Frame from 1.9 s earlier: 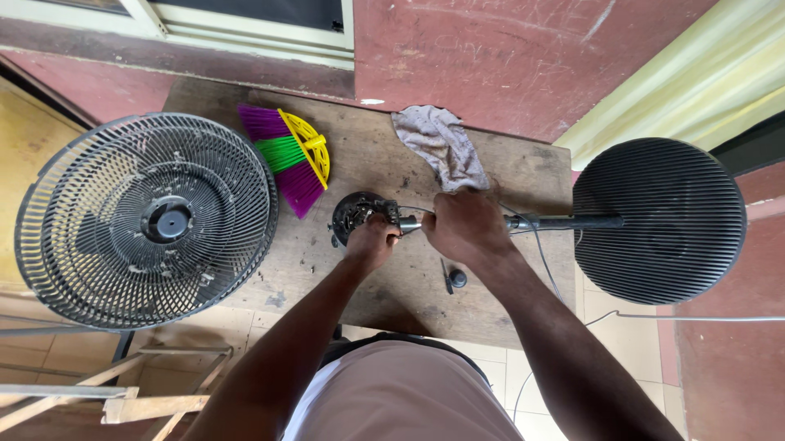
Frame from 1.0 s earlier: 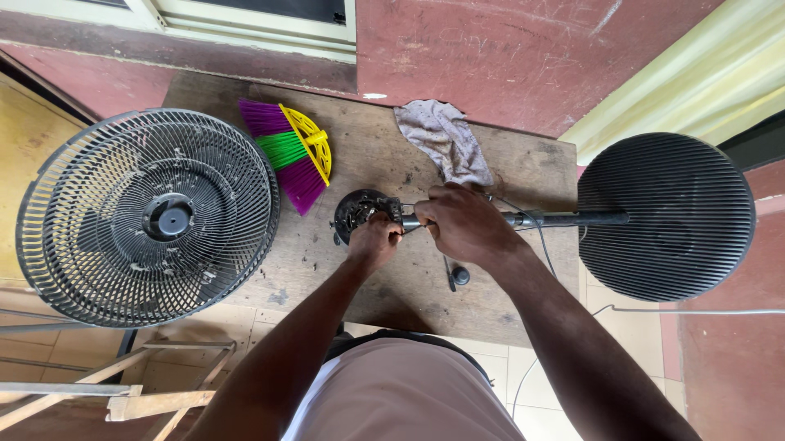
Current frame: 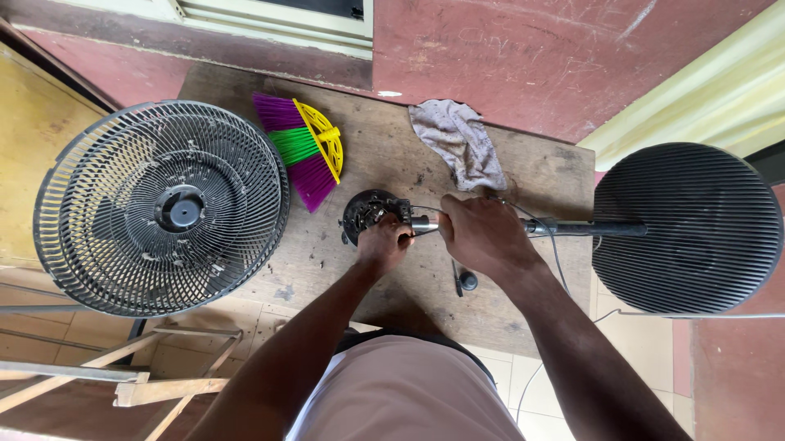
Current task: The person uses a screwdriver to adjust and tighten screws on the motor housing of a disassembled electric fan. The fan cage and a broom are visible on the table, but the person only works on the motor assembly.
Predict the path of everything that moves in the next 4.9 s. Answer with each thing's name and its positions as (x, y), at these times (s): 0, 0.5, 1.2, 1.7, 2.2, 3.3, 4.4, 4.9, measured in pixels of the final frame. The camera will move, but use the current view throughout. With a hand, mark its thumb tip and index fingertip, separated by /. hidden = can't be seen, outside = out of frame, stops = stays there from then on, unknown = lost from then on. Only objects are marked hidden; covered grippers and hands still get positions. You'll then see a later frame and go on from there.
black-handled screwdriver: (439, 227) (437, 224) (446, 222) (449, 232) (487, 209) (440, 236) (618, 260) (600, 243)
left hand: (412, 241)/(410, 235) (412, 243)/(411, 236) (414, 243)/(407, 234) (415, 241)/(406, 233) (416, 230)/(406, 226) (309, 268)/(312, 266) (484, 249)/(481, 248) (474, 252)/(471, 251)
right hand: (441, 219)/(455, 223) (436, 216)/(443, 214) (435, 222)/(454, 213) (453, 243)/(446, 231) (495, 215)/(499, 204) (432, 220)/(435, 213) (658, 260)/(648, 265) (641, 240)/(626, 244)

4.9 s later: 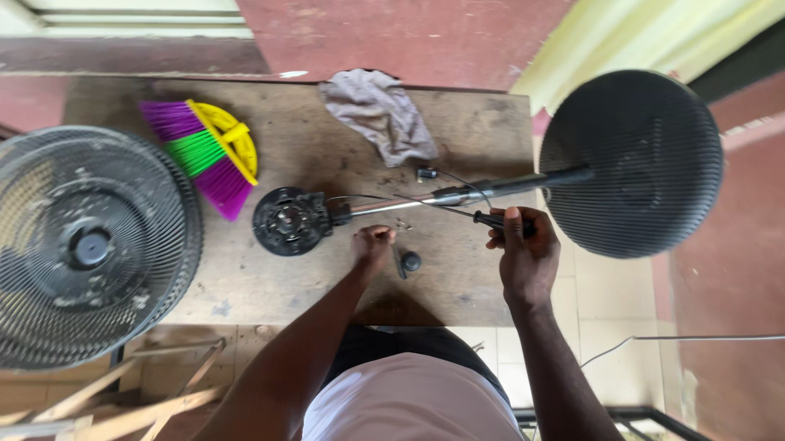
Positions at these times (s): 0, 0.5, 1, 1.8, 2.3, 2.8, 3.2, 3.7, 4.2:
black-handled screwdriver: (476, 217) (415, 195) (348, 190) (340, 207) (330, 214) (339, 183) (426, 252) (450, 274) (419, 257)
left hand: (392, 232)/(390, 231) (300, 254)/(301, 256) (249, 242)/(241, 233) (250, 259)/(245, 248) (250, 261)/(233, 233) (248, 249)/(234, 228) (308, 238)/(307, 225) (349, 253)/(350, 245) (263, 254)/(265, 248)
right hand: (511, 208)/(505, 213) (428, 188)/(422, 188) (320, 217)/(327, 222) (311, 238)/(316, 232) (311, 240)/(317, 216) (336, 192)/(329, 192) (420, 271)/(422, 262) (449, 290)/(455, 280) (384, 271)/(391, 270)

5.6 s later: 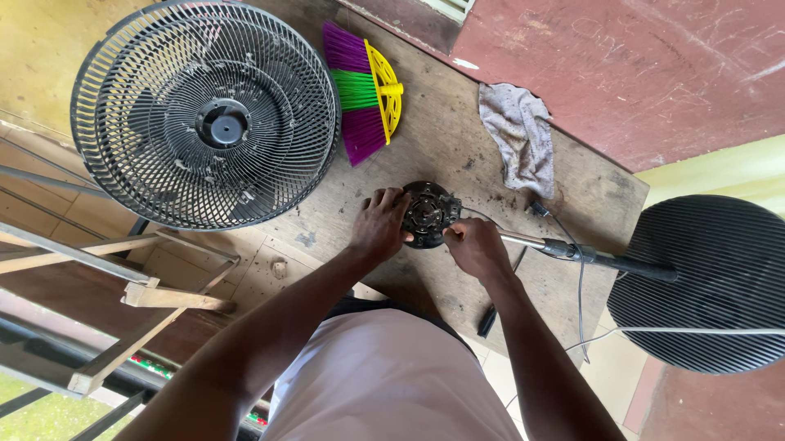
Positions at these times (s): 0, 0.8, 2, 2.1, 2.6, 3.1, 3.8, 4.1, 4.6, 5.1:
small flat dark metal tool: hidden hidden hidden hidden hidden hidden hidden (484, 248) (469, 264) (469, 264)
left hand: (411, 238)/(406, 192) (412, 237)/(406, 193) (409, 235)/(407, 194) (409, 236)/(407, 195) (409, 238)/(407, 195) (408, 239)/(405, 194) (408, 237)/(407, 197) (414, 234)/(415, 203) (460, 270)/(465, 259) (458, 277)/(461, 271)
right hand: (443, 233)/(452, 243) (436, 223)/(445, 235) (447, 242)/(442, 235) (443, 242)/(446, 239) (444, 228)/(435, 243) (433, 233)/(433, 238) (439, 254)/(443, 257) (485, 254)/(476, 257) (481, 309)/(483, 297) (501, 304)/(510, 313)

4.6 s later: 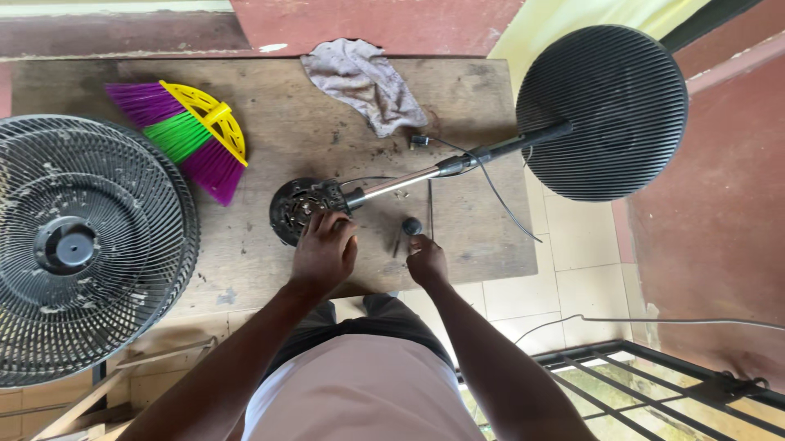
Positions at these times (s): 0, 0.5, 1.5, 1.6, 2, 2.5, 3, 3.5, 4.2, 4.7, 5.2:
black-handled screwdriver: (432, 230) (437, 233) (354, 215) (350, 215) (349, 215) (352, 215) (326, 215) (331, 214) (303, 219) (285, 235) (308, 217)
left hand: (355, 240)/(353, 227) (363, 245)/(362, 238) (305, 241)/(291, 221) (306, 243)/(291, 221) (305, 243)/(291, 221) (308, 242)/(293, 220) (306, 242)/(291, 220) (307, 242)/(292, 220) (304, 244)/(291, 223) (315, 232)/(303, 213) (319, 218)/(319, 223)
right hand: (416, 252)/(413, 240) (431, 237)/(445, 238) (361, 222)/(362, 216) (359, 222)/(359, 215) (358, 221)/(358, 210) (360, 219)/(360, 211) (325, 223)/(330, 213) (332, 227)/(335, 214) (302, 216)/(328, 216) (282, 217)/(309, 219) (304, 169)/(317, 199)

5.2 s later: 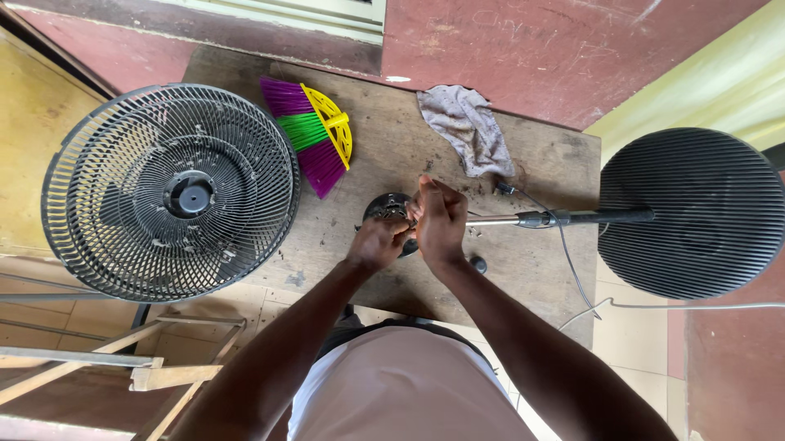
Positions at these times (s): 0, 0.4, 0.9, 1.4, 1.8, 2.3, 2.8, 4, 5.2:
left hand: (410, 229)/(407, 234) (406, 235)/(403, 234) (414, 238)/(412, 229) (413, 236)/(410, 231) (410, 232)/(408, 229) (407, 232)/(405, 228) (402, 233)/(405, 227) (379, 237)/(377, 231) (383, 241)/(380, 234)
right hand: (425, 181)/(428, 209) (396, 201)/(406, 219) (406, 222)/(411, 208) (404, 209)/(427, 195) (413, 221)/(418, 187) (400, 212)/(419, 194) (406, 222)/(392, 207) (400, 220)/(404, 197) (414, 215)/(426, 196)

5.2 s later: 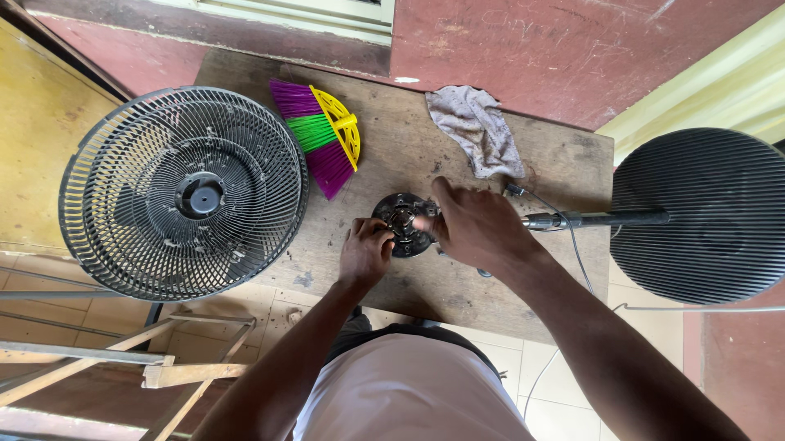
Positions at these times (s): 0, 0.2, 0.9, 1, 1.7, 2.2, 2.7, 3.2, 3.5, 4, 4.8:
black-handled screwdriver: (428, 220) (434, 217) (431, 218) (433, 217) (436, 219) (436, 219) (464, 208) (544, 220) (577, 246) (602, 261) (506, 235)
left hand: (391, 244)/(389, 237) (396, 244)/(396, 236) (402, 244)/(403, 236) (402, 243)/(402, 235) (400, 244)/(404, 236) (401, 245)/(405, 236) (403, 241)/(403, 237) (449, 250)/(448, 246) (486, 264)/(485, 261) (494, 247)/(492, 243) (407, 242)/(399, 238)
right hand: (424, 220)/(436, 200) (431, 223)/(428, 199) (422, 226)/(422, 193) (434, 226)/(446, 208) (434, 227)/(443, 208) (439, 230)/(431, 207) (458, 212)/(465, 205) (559, 215)/(570, 217) (596, 245)/(600, 247) (623, 263)/(625, 269) (524, 219)/(526, 229)

